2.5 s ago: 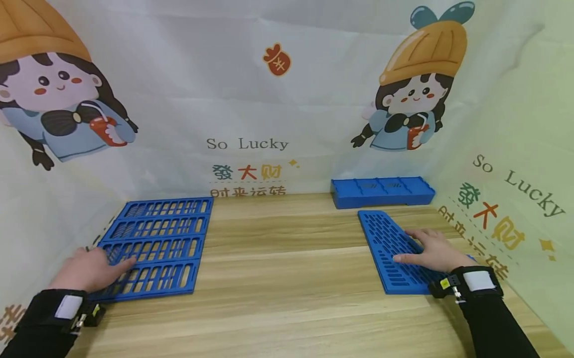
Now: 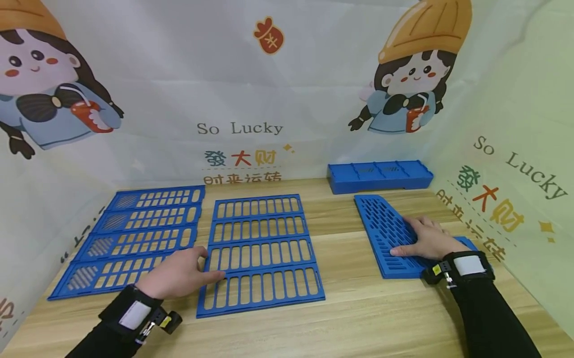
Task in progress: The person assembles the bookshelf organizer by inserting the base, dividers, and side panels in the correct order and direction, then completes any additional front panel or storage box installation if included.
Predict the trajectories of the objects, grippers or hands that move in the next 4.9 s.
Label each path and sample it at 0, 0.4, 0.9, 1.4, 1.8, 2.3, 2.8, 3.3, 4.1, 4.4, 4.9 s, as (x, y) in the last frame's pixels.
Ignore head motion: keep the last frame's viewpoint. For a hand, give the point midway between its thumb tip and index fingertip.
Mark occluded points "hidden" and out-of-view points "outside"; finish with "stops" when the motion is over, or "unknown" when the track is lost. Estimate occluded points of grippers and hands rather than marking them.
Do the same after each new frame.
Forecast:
blue slotted rectangular base panel: (260, 249) (260, 249) (262, 250) (265, 253) (268, 258) stops
blue L-shaped perforated divider: (397, 237) (397, 237) (400, 240) (400, 234) (383, 212) (340, 168) (333, 170) stops
left hand: (216, 258) (237, 242) (241, 254) (244, 258) (247, 262) (248, 263) (248, 263) (243, 256) stops
right hand: (383, 230) (393, 233) (400, 241) (400, 240) (383, 213) (347, 176) (340, 176) (343, 180) (347, 180) stops

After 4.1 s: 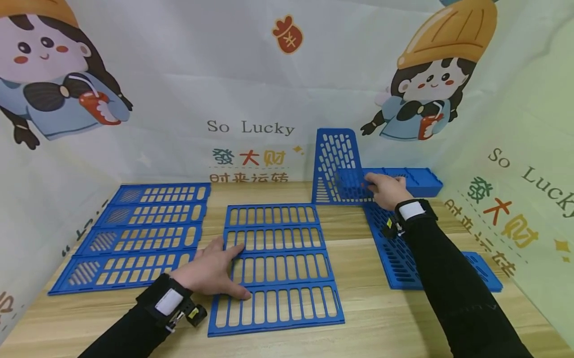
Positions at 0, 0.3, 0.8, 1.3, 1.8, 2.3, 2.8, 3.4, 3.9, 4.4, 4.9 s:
blue L-shaped perforated divider: (343, 176) (343, 176) (343, 175) (343, 174) (338, 177) (302, 179) (294, 178) (258, 179) stops
blue L-shaped perforated divider: (402, 256) (402, 256) (402, 256) (402, 256) (402, 256) (402, 256) (402, 256) (402, 256) (402, 256) (402, 256) (426, 253)
right hand: (355, 184) (357, 185) (357, 187) (352, 188) (346, 187) (314, 191) (334, 189) (308, 187) (315, 184) (388, 228) (386, 234)

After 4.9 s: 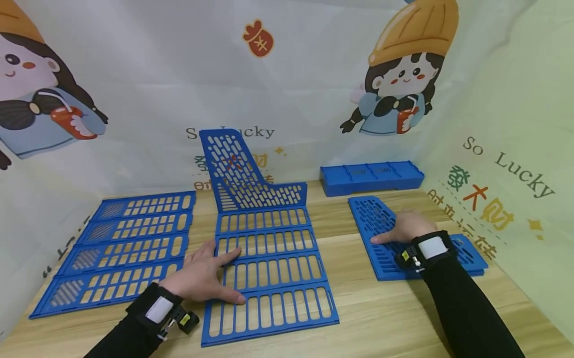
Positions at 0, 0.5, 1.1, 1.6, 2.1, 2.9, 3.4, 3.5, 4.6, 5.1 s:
blue L-shaped perforated divider: (393, 242) (367, 217) (330, 190) (336, 194) (338, 194) (320, 194) (319, 196) (318, 195) (260, 204) (244, 206)
right hand: (373, 229) (367, 199) (334, 179) (340, 194) (346, 202) (332, 205) (336, 204) (335, 204) (280, 203) (269, 210)

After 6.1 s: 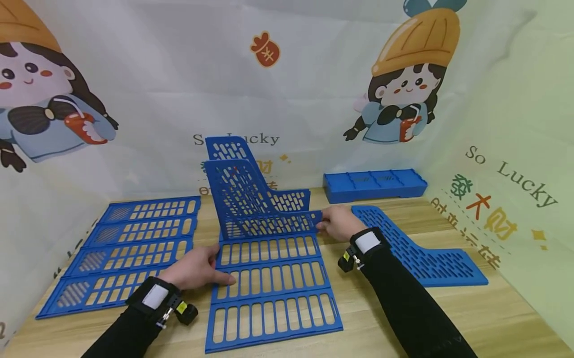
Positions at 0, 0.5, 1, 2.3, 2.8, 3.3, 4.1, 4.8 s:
blue L-shaped perforated divider: (401, 251) (401, 251) (401, 251) (392, 251) (391, 249) (356, 214) (354, 218) (300, 231)
left hand: (230, 262) (232, 259) (231, 257) (231, 257) (231, 257) (231, 258) (230, 257) (221, 270)
right hand: (310, 225) (306, 225) (353, 208) (371, 236) (375, 230) (350, 200) (350, 214) (316, 238)

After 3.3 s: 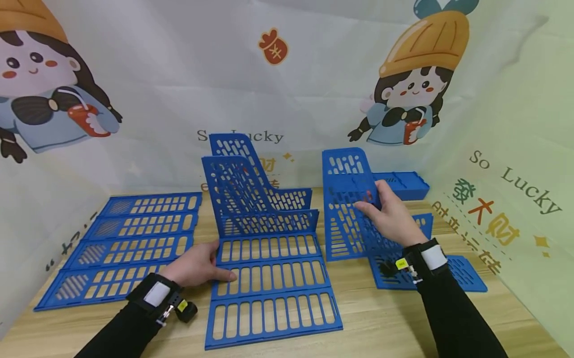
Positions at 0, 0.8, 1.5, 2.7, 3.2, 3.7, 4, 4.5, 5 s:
blue slotted rectangular base panel: (269, 271) (270, 271) (270, 271) (271, 268) (273, 257) stops
blue L-shaped perforated divider: (360, 215) (357, 220) (301, 231) (244, 230) (252, 214) stops
blue L-shaped perforated divider: (393, 270) (393, 270) (393, 270) (393, 270) (393, 270) (393, 270) (411, 252) (409, 244) (389, 229)
left hand: (232, 255) (231, 255) (221, 267) (224, 263) (224, 244) stops
right hand: (353, 201) (352, 215) (317, 238) (265, 232) (273, 217) (382, 240) (384, 243) (377, 225) (354, 219)

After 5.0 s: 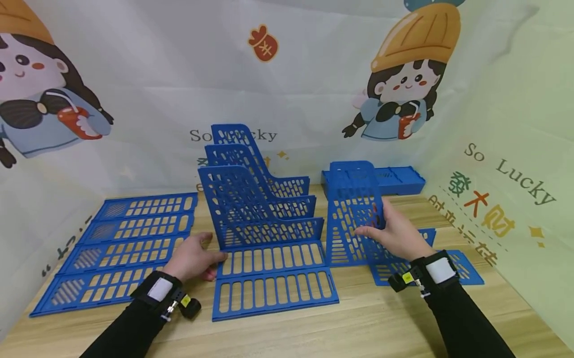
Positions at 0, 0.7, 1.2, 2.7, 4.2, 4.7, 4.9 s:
blue L-shaped perforated divider: (362, 225) (367, 231) (318, 238) (243, 249) (249, 235) stops
blue L-shaped perforated divider: (391, 271) (391, 271) (391, 271) (391, 271) (396, 252) (395, 233) (389, 236)
left hand: (218, 241) (219, 265) (219, 266) (223, 263) (220, 275) stops
right hand: (350, 215) (365, 241) (325, 246) (265, 253) (388, 250) (382, 235) (377, 241)

